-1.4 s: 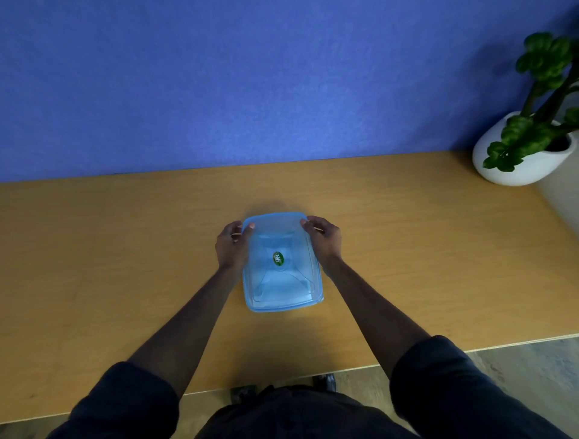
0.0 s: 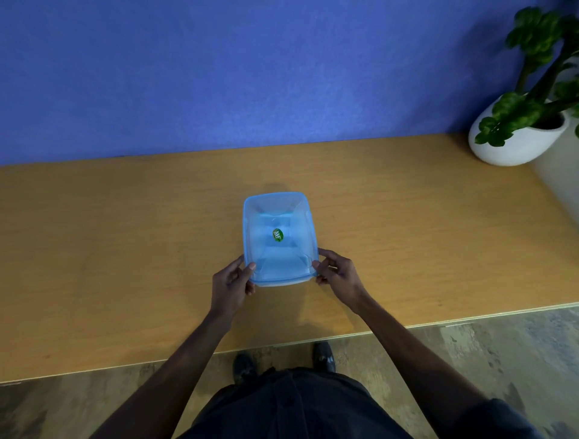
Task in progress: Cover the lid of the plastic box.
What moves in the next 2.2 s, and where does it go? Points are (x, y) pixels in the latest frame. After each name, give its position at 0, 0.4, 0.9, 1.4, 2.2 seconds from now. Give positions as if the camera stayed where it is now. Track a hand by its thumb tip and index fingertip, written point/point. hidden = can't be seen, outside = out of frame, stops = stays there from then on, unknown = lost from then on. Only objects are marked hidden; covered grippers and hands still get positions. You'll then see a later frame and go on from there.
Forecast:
clear plastic box with blue lid: (280, 239) (280, 239) (279, 236) (277, 186) (273, 158)
left hand: (253, 268)/(246, 254) (241, 239)/(237, 233) (244, 229)/(253, 230) (248, 184)/(253, 183) (248, 157)/(258, 156)
right hand: (314, 263)/(314, 251) (314, 230)/(317, 223) (312, 227)/(314, 221) (307, 185)/(309, 177) (303, 161)/(302, 152)

